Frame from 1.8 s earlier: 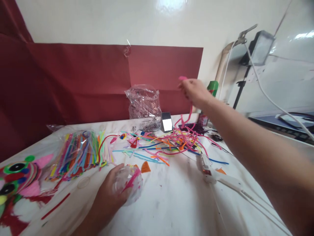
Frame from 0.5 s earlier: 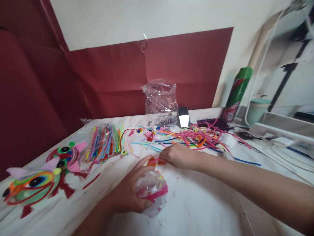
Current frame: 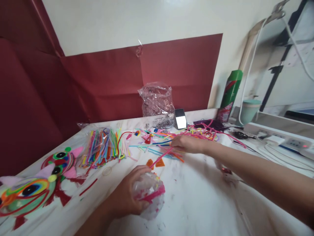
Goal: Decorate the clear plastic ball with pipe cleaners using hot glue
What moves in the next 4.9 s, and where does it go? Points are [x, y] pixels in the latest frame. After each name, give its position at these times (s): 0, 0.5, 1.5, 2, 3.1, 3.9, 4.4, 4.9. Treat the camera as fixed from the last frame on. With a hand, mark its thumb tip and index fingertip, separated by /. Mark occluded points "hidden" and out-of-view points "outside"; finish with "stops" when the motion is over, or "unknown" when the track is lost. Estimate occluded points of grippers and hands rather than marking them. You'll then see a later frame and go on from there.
clear plastic ball with pink trim: [149, 195] [149, 191] [150, 192] [148, 190] [151, 195] [147, 182] [147, 184] [147, 180]
pink pipe cleaner: [164, 154] [170, 153] [159, 157] [155, 158] hidden [166, 153] [164, 173] [174, 140]
left hand: [153, 204]/[158, 171] [157, 195]/[158, 169] [157, 200]/[157, 168] [155, 197]/[155, 167] [157, 208]/[158, 170] [155, 182]/[151, 162] [156, 185]/[151, 163] [155, 181]/[151, 161]
right hand: [179, 148]/[180, 152] [204, 125]/[202, 122] [157, 165]/[155, 167] [166, 153]/[168, 158] [161, 166]/[164, 174] [168, 151]/[172, 155] [163, 176]/[172, 186] [178, 146]/[175, 146]

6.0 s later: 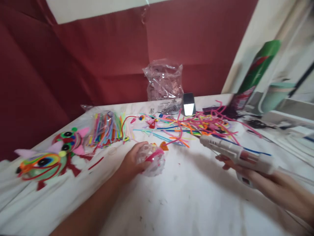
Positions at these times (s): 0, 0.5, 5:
white hot glue gun: [238, 157] [207, 181] hidden
left hand: [158, 161]/[154, 144] [160, 166]/[155, 145] [163, 169]/[157, 146]
right hand: [245, 167]/[232, 164] [213, 192]/[207, 173] unknown

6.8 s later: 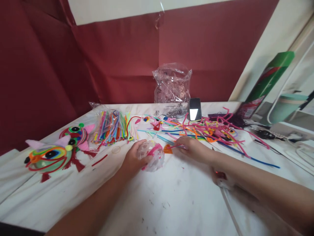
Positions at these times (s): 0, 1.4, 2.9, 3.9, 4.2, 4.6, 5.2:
clear plastic ball with pink trim: [151, 155] [152, 160] [152, 162] [151, 162] [150, 161] [148, 157] [150, 154]
pink pipe cleaner: [184, 136] [155, 158] [158, 159] [160, 159] [163, 157] [175, 148] [190, 143]
left hand: [158, 156]/[153, 140] [160, 163]/[157, 142] [160, 164]/[157, 145] [159, 162]/[157, 145] [158, 160]/[156, 145] [156, 154]/[152, 142] [158, 152]/[153, 141]
right hand: [186, 147]/[181, 147] [167, 155]/[169, 163] [166, 158]/[171, 155] [170, 158]/[178, 164] [175, 154]/[182, 159] [198, 142]/[204, 147] [225, 138]/[233, 142]

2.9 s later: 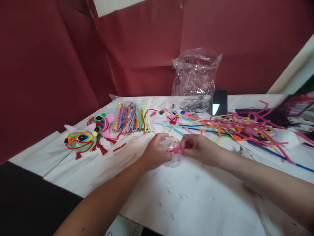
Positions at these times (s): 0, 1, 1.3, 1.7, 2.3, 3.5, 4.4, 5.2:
clear plastic ball with pink trim: [170, 151] [170, 151] [169, 151] [167, 147] [169, 144] [168, 146] [166, 149] [166, 149]
pink pipe cleaner: [179, 149] [181, 148] [184, 147] [196, 140] [211, 136] [199, 140] [175, 146] [174, 145]
left hand: [179, 155]/[176, 136] [178, 152]/[176, 136] [178, 150]/[175, 136] [175, 144]/[170, 133] [178, 143]/[171, 131] [176, 145]/[171, 133] [174, 148]/[171, 135] [175, 148]/[171, 134]
right hand: [186, 149]/[191, 147] [191, 150]/[200, 156] [197, 146]/[203, 152] [224, 137]/[231, 143] [260, 134]/[270, 140] unknown

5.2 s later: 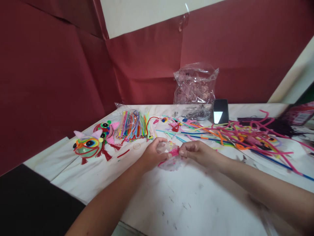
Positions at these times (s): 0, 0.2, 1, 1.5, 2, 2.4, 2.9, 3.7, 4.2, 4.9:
left hand: [178, 155]/[174, 142] [178, 152]/[174, 141] [179, 156]/[174, 142] [180, 158]/[175, 142] [180, 159]/[174, 143] [183, 159]/[175, 143] [180, 160]/[176, 141] [178, 161]/[176, 143] [179, 162]/[173, 144] [180, 162]/[174, 146]
right hand: [184, 152]/[191, 158] [184, 152]/[190, 156] [186, 154]/[188, 158] [189, 153]/[191, 158] [190, 154]/[192, 159] [190, 154]/[192, 159] [190, 156]/[193, 160] [189, 155]/[192, 160] [186, 155]/[191, 161] [188, 158]/[192, 162]

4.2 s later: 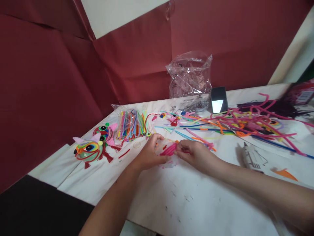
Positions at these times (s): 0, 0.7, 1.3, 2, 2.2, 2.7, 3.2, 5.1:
pink pipe cleaner: [173, 147] [174, 150] [171, 150] [172, 151] [170, 151] [174, 151] [173, 149] [180, 130]
white hot glue gun: [254, 162] [254, 162] [254, 162] [254, 162] [254, 162] [254, 162] [254, 162] [235, 144]
left hand: [177, 157]/[171, 140] [178, 158]/[172, 142] [177, 157]/[170, 141] [175, 159]/[170, 142] [176, 158]/[168, 143] [180, 159]/[173, 139] [178, 157]/[172, 140] [176, 147]/[168, 135]
right hand: [184, 150]/[189, 155] [186, 153]/[190, 157] [183, 153]/[189, 157] [183, 154]/[188, 158] [182, 155]/[185, 159] [186, 152]/[190, 158] [184, 150]/[189, 156] [235, 155]/[242, 176]

